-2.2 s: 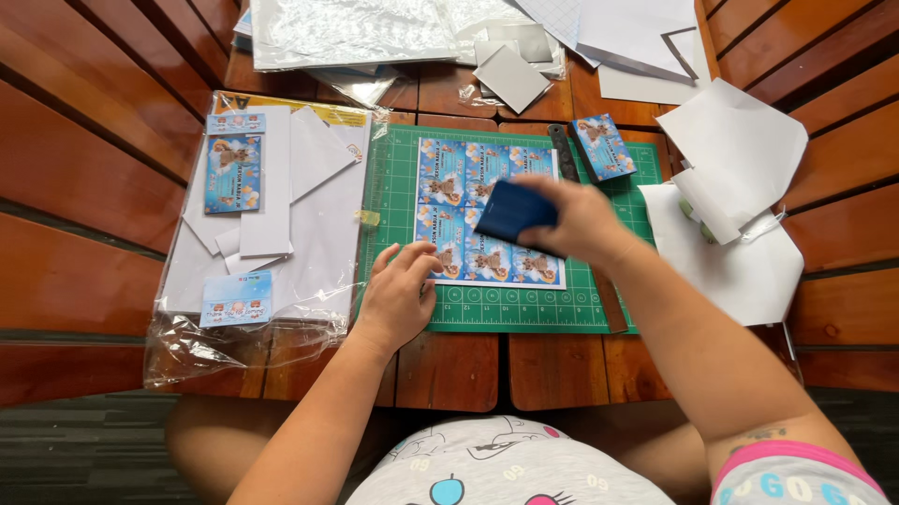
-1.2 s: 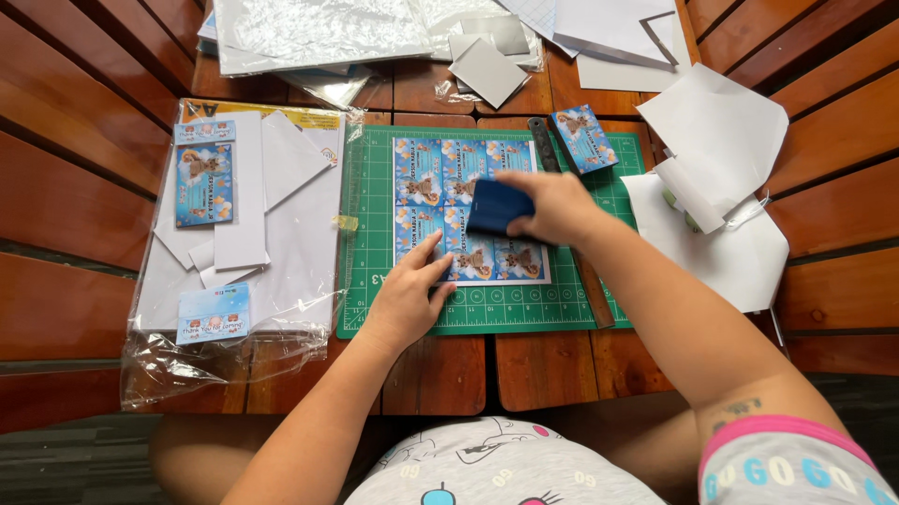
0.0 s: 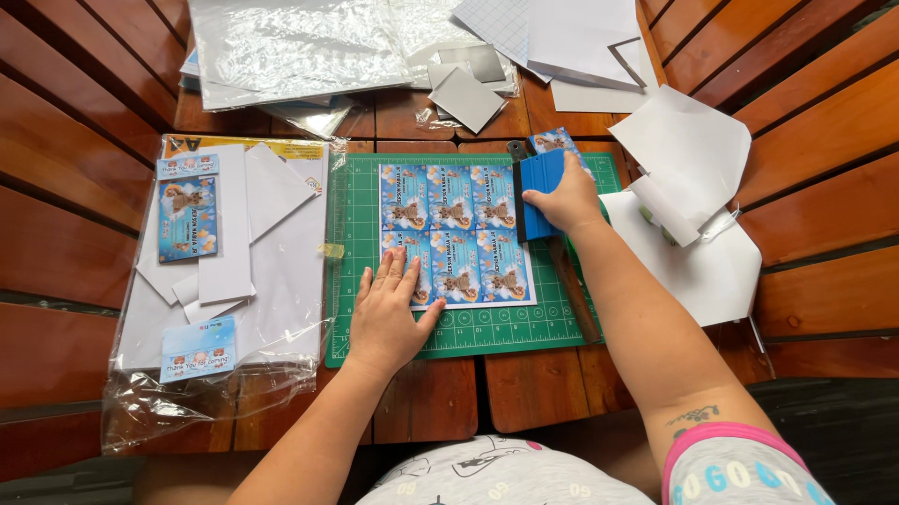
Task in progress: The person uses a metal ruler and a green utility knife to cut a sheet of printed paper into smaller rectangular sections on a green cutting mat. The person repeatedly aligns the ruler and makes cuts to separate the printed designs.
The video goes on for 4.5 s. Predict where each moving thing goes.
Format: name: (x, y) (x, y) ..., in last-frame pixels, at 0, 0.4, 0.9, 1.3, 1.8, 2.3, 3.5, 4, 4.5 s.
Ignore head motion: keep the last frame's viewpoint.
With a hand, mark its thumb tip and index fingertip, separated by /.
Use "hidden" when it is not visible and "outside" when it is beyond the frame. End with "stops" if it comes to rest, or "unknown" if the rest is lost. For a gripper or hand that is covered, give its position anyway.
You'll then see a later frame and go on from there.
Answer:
blue plastic squeegee: (542, 194) (435, 189) (497, 188) (540, 190) (765, 256) (719, 265) stops
sheet of six blue printed cards: (455, 234) (455, 234) (455, 234) (455, 234) (455, 234) (445, 262) (443, 244) stops
metal ruler: (553, 238) (553, 238) (553, 238) (553, 238) (553, 238) (553, 238) (549, 235) (503, 240) (504, 242)
left hand: (444, 304)/(416, 260) (443, 305)/(417, 260) (444, 305)/(417, 259) (443, 304)/(419, 259) (443, 303)/(420, 257) (487, 324)/(475, 300) (508, 268)/(498, 222) (519, 270)/(503, 208) (517, 272)/(498, 208)
right hand: (526, 192)/(569, 154) (418, 199)/(450, 151) (480, 192)/(518, 153) (527, 187)/(570, 151) (794, 252)/(826, 230) (640, 282)/(645, 270) (565, 315)/(568, 296) (517, 315)/(529, 295) (568, 285)/(569, 291)

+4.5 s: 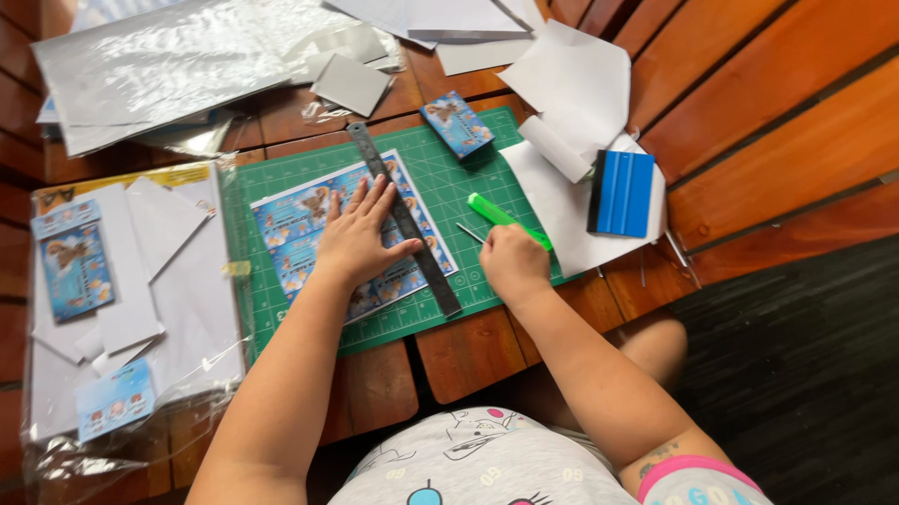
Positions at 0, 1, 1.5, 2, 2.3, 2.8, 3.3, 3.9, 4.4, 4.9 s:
thin white paper strip: (472, 234) (597, 200) stops
left hand: (424, 246)/(394, 186) (427, 242)/(393, 177) (429, 235)/(395, 170) (426, 230)/(394, 170) (426, 230)/(395, 170) (426, 231)/(395, 170) (424, 230)/(397, 180) (437, 260)/(396, 185) stops
right hand: (488, 246)/(492, 252) (442, 322)/(436, 297) (448, 314)/(444, 305) (452, 307)/(448, 303) (452, 307)/(448, 303) (453, 305)/(450, 303) (452, 307)/(448, 305) (452, 307)/(449, 304) (465, 280)/(461, 271) (505, 227)/(498, 194)

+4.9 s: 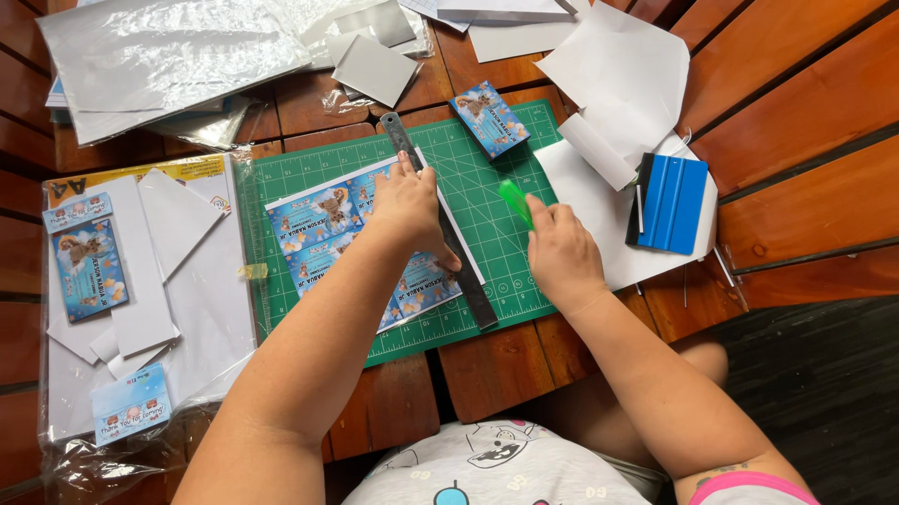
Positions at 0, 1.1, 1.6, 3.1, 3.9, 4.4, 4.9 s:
green utility knife: (528, 213) (504, 190) (480, 186) (424, 172) (430, 188) (447, 225) (461, 234)
left hand: (466, 274)/(423, 183) (465, 273)/(415, 169) (465, 272)/(416, 170) (444, 233)/(419, 168) (453, 259)/(417, 170) (453, 257)/(418, 170) (464, 269)/(417, 170)
right hand: (538, 235)/(532, 198) (508, 200)/(501, 173) (483, 193)/(478, 173) (431, 178)/(421, 151) (442, 193)/(429, 167) (466, 239)/(450, 207) (483, 252)/(462, 217)

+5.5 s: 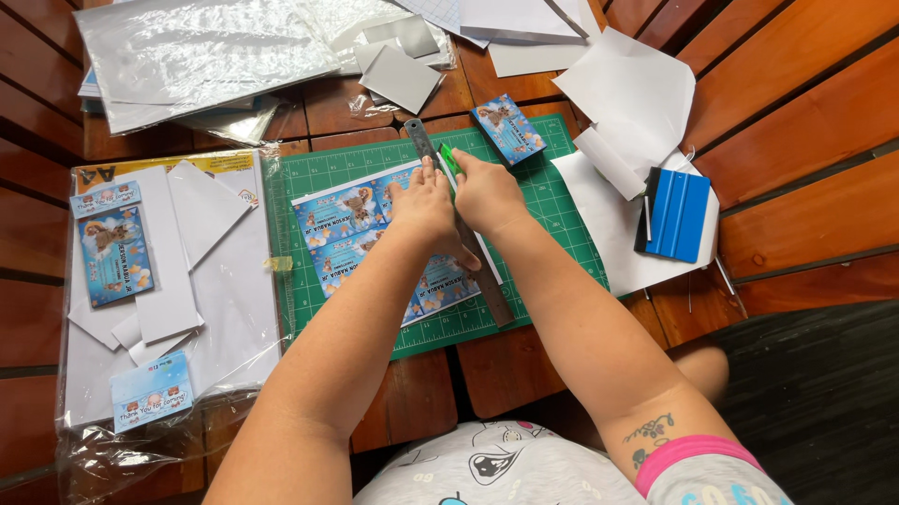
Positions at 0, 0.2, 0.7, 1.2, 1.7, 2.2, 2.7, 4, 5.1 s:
green utility knife: (454, 167) (450, 165) (448, 167) (453, 176) (456, 196) (463, 211) (471, 226) (495, 281) (517, 308)
left hand: (481, 271)/(439, 176) (480, 240)/(444, 171) (465, 219)/(448, 172) (457, 208)/(444, 172) (470, 255)/(441, 174) (476, 261)/(441, 173) (477, 259)/(442, 173) (487, 269)/(443, 173) (486, 270)/(441, 173)
right hand: (463, 176)/(454, 154) (457, 175)/(449, 154) (457, 174)/(448, 155) (462, 186)/(452, 166) (470, 198)/(458, 175) (480, 221)/(467, 195) (487, 240)/(475, 213) (516, 296)/(501, 267) (538, 337)/(521, 303)

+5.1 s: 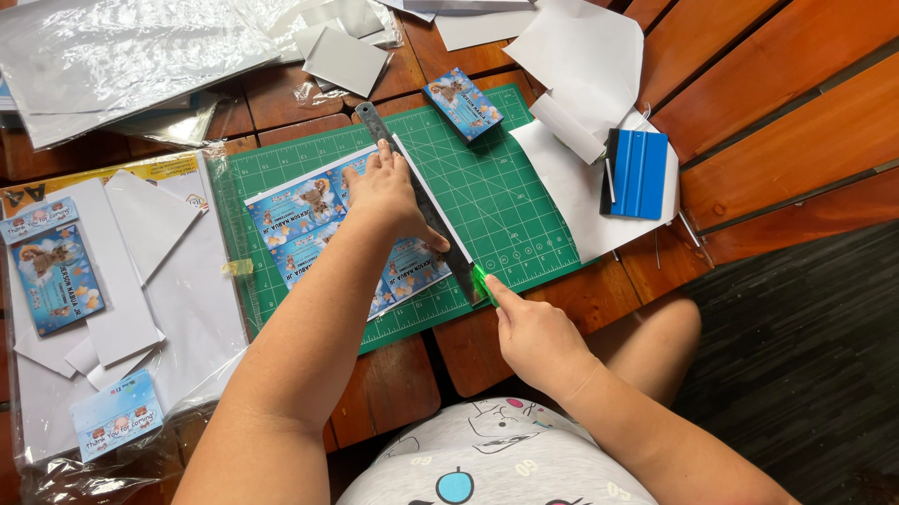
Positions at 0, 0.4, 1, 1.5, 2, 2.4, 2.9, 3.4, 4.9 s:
green utility knife: (485, 286) (446, 165) (400, 145) (407, 158) (416, 186) (434, 212) (456, 245) (469, 268) (404, 151)
left hand: (452, 252)/(396, 158) (451, 250)/(396, 157) (428, 209)/(404, 154) (421, 197)/(404, 154) (434, 236)/(397, 158) (442, 244)/(397, 156) (452, 248)/(396, 156) (453, 250)/(397, 157) (434, 183)/(400, 155)
right hand: (508, 313)/(489, 281) (460, 183)/(444, 150) (410, 158)/(399, 136) (418, 166)/(404, 147) (432, 190)/(417, 168) (455, 225)/(437, 199) (476, 259)/(459, 232) (491, 285)/(474, 257) (416, 167)/(406, 141)

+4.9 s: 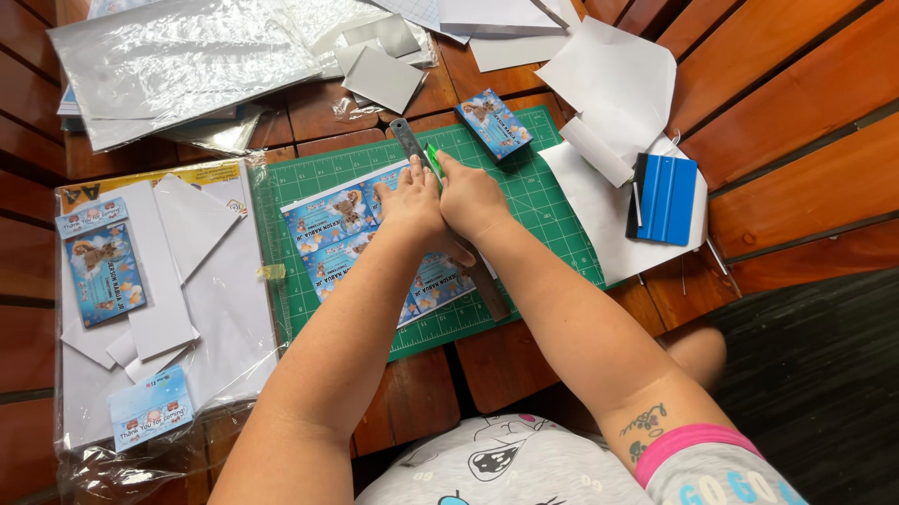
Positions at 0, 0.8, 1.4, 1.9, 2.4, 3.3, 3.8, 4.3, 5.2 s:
metal ruler: (448, 217) (449, 218) (450, 216) (447, 213) (450, 215) (424, 227) stops
green utility knife: (437, 166) (432, 164) (453, 207) (490, 272) (510, 298) (483, 234) (488, 229) (485, 214) (457, 202)
left hand: (467, 198)/(435, 169) (448, 203)/(436, 167) (466, 254)/(428, 170) (478, 262)/(428, 169) (480, 263)/(429, 169) (456, 271)/(397, 183) stops
right hand: (447, 182)/(439, 156) (443, 177)/(431, 155) (469, 213)/(453, 191) (512, 290)/(495, 260) (534, 330)/(513, 296) (483, 264)/(490, 260) (481, 260)/(486, 261) (493, 232)/(489, 199) (470, 227)/(458, 189)

